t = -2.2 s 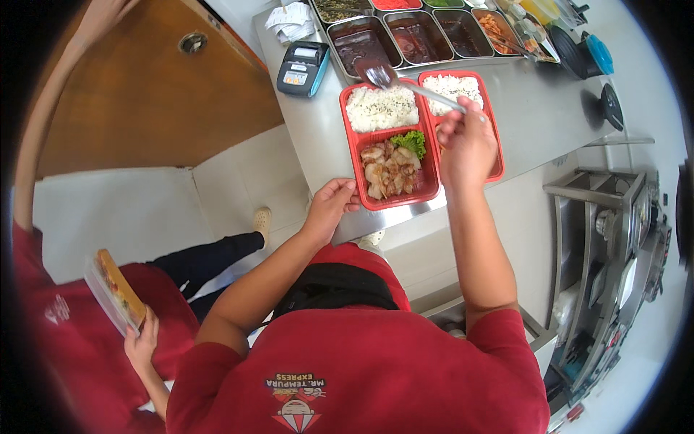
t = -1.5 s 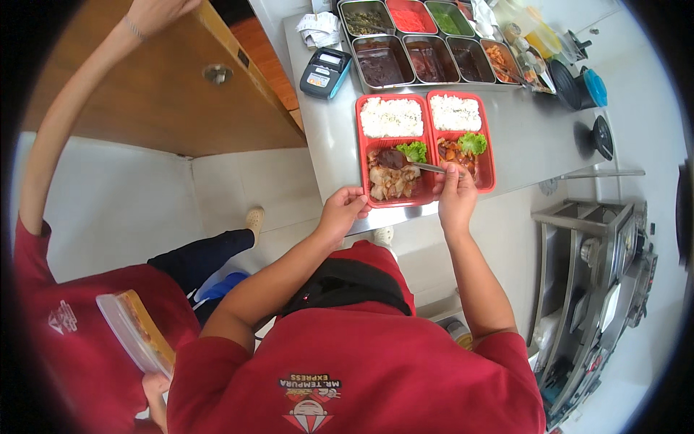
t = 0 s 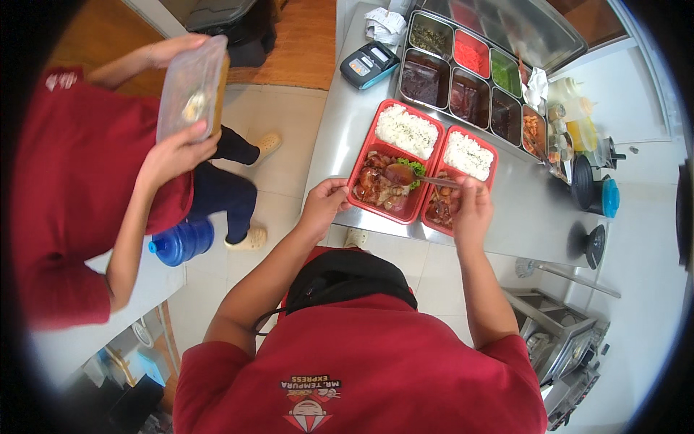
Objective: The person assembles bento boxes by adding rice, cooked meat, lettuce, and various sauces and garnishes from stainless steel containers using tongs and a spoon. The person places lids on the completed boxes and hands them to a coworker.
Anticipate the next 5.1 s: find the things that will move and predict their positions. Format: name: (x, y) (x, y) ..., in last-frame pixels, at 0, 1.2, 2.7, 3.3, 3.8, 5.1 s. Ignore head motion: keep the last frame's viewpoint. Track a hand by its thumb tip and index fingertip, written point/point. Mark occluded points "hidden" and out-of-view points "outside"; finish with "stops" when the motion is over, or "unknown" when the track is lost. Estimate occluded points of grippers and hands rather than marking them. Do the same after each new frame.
metal spoon: (423, 179) (458, 136) (438, 177) (465, 121) (444, 91) (434, 169)
right hand: (466, 180)/(457, 182) (511, 153)/(498, 151) (451, 203)/(451, 198) (517, 122)/(507, 122) (480, 101)/(470, 99) (463, 186)/(455, 186)

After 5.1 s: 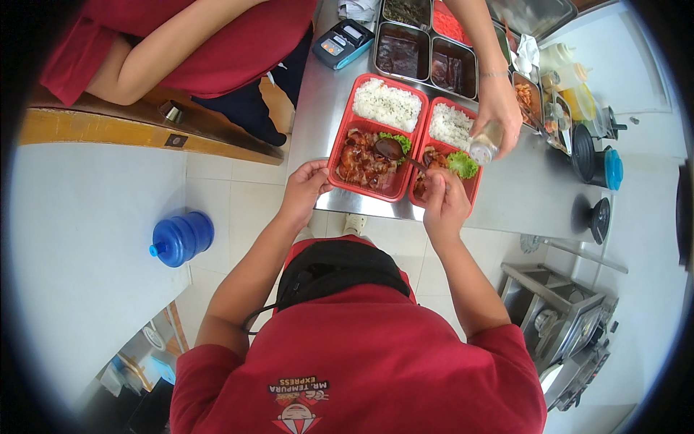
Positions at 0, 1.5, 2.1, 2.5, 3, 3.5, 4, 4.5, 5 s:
metal spoon: (408, 159) (393, 166) (384, 195) (395, 199) (447, 65) (421, 72) stops
metal tongs: (535, 119) (535, 119) (535, 119) (535, 119) (535, 119) (535, 119) (522, 106) (543, 92) (543, 95)
left hand: (326, 169)/(330, 164) (327, 167)/(331, 163) (327, 169)/(331, 164) (327, 168)/(332, 164) (264, 194)/(270, 187) (265, 286)/(262, 290) (326, 293)/(325, 288) (350, 305)/(349, 303) (351, 315)/(348, 312)
right hand: (436, 176)/(429, 176) (394, 190)/(394, 180) (398, 230)/(394, 219) (411, 233)/(409, 226) (486, 78)/(474, 72) (539, 137)/(543, 136) (527, 103)/(532, 101) (549, 111)/(554, 101) (553, 101)/(552, 97)

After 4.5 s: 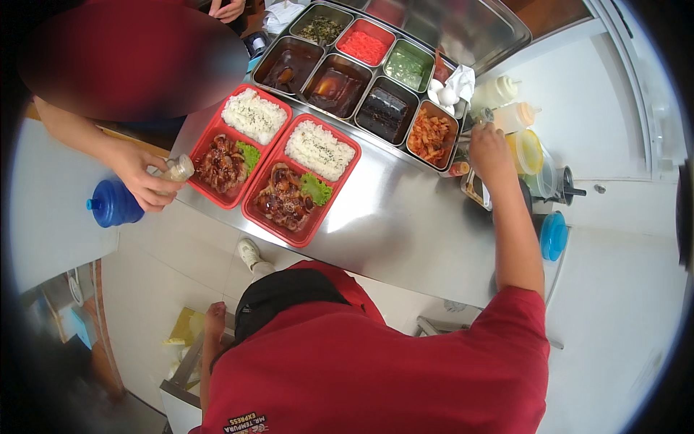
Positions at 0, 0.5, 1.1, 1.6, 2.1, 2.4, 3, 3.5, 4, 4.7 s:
metal tongs: (468, 132) (466, 136) (449, 146) (470, 140) (371, 187) (324, 202) (330, 201) (461, 139) stops
small portion of kimchi: hidden hidden hidden (447, 142) (335, 198) (310, 218) stops
left hand: (223, 308)/(224, 305) (226, 318)/(225, 315) (227, 309)/(227, 306) (227, 304)/(227, 301) (230, 306)/(230, 303) (232, 320)/(231, 316) (231, 317)/(231, 313) (228, 313)/(227, 310) stops
right hand: (466, 155)/(476, 143) (473, 143)/(473, 137) (459, 153)/(460, 146) (486, 144)/(484, 134) (401, 194)/(387, 176) (343, 211)/(327, 199) (350, 213)/(333, 202) (470, 148)/(471, 138) (476, 142)/(478, 138) (480, 144)/(481, 140)

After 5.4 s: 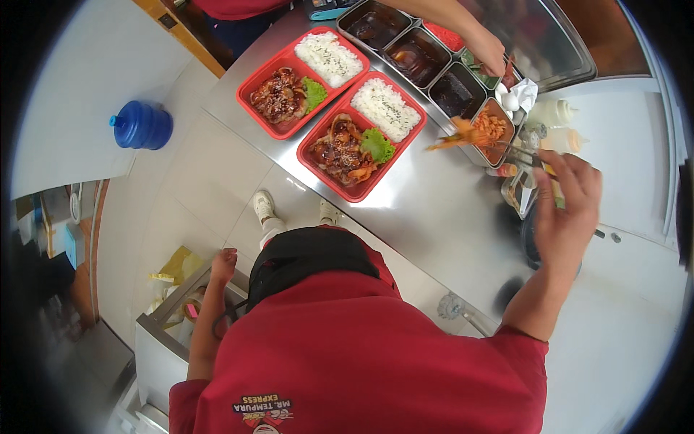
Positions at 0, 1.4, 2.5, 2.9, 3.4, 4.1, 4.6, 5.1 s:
metal tongs: (520, 156) (457, 156) (503, 139) (523, 144) (529, 151) (329, 84) (324, 67) (327, 86)
stringy portion of kimchi: (460, 136) (358, 175) stops
large clump of kimchi: hidden hidden hidden (501, 135) (506, 135) (278, 95) (268, 84) (279, 102)
left hand: (233, 254)/(234, 252) (232, 254)/(232, 250) (230, 248)/(232, 245) (232, 252)/(233, 248) (232, 248)/(234, 244) (220, 267)/(221, 265) (223, 270)/(224, 268) (222, 265)/(221, 264)
right hand: (540, 173)/(548, 156) (475, 170)/(477, 150) (503, 141)/(507, 139) (534, 151)/(535, 146) (538, 159)/(541, 154) (349, 85)/(347, 70) (348, 67)/(342, 48) (346, 86)/(342, 73)

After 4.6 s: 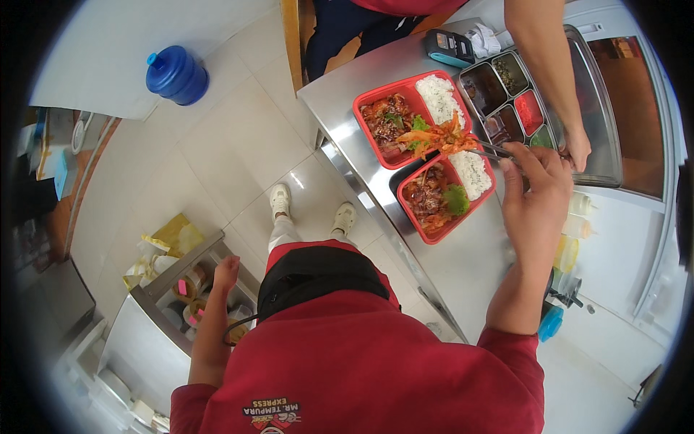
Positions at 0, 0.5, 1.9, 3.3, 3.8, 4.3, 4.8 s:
metal tongs: (491, 151) (467, 154) (434, 155) (419, 171) (420, 174) (472, 214) (550, 248)
large clump of kimchi: (442, 138) (424, 149) (397, 155) stops
left hand: (236, 262)/(236, 260) (238, 257)/(236, 256) (234, 258)/(236, 255) (227, 243)/(232, 238) (200, 191)/(207, 187) (199, 194)/(204, 192) (240, 219)/(245, 215)
right hand: (511, 163)/(513, 147) (484, 163)/(485, 151) (449, 164)/(448, 148) (431, 187)/(442, 181) (423, 197)/(435, 189) (469, 238)/(483, 232) (551, 264)/(549, 260)

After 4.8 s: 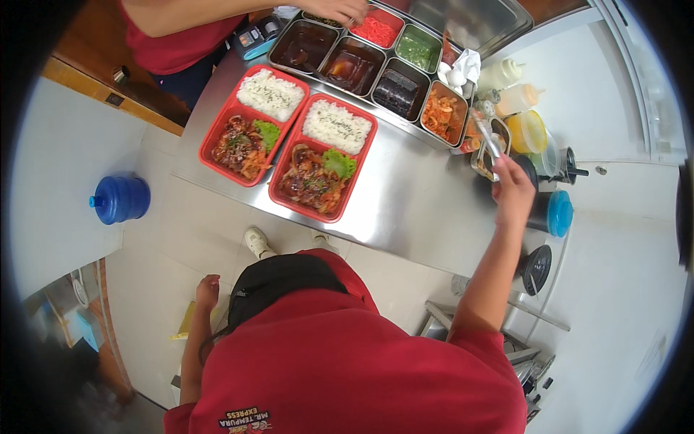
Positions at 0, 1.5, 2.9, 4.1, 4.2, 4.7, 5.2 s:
metal tongs: (489, 142) (313, 147) (267, 151) (476, 121) (472, 135) (471, 122) (277, 163)
left hand: (215, 283)/(217, 277) (227, 292)/(228, 286) (228, 305)/(229, 299) (223, 283)/(225, 278) (223, 284)/(225, 279) (229, 290)/(230, 285) (233, 291)/(235, 286)
right hand: (499, 159)/(498, 155) (334, 154)/(336, 142) (285, 155)/(284, 141) (480, 133)/(487, 128) (473, 137)/(479, 133) (486, 129)/(490, 125) (294, 161)/(296, 154)

